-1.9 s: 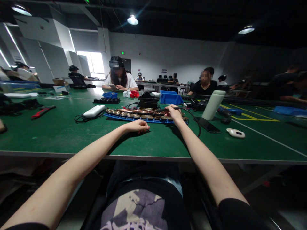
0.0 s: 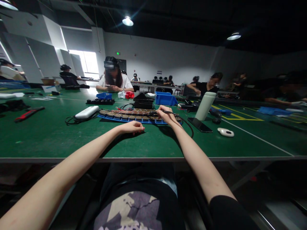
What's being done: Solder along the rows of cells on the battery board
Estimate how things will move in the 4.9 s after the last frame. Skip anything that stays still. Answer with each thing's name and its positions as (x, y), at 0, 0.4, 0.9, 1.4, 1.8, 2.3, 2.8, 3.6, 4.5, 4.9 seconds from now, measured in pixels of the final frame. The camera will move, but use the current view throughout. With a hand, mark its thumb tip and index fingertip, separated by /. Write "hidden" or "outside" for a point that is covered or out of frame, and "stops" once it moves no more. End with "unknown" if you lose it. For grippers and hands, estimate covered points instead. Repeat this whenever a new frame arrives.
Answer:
black corded soldering iron: (164, 112) (164, 112) (164, 112) (164, 112) (164, 112) (164, 112) (170, 106) (170, 108) stops
right hand: (158, 111)/(158, 114) (158, 111)/(158, 114) (158, 111)/(158, 114) (158, 111)/(158, 114) (157, 111)/(158, 114) (157, 111)/(157, 114) (163, 104)/(163, 108) (164, 106)/(163, 109) stops

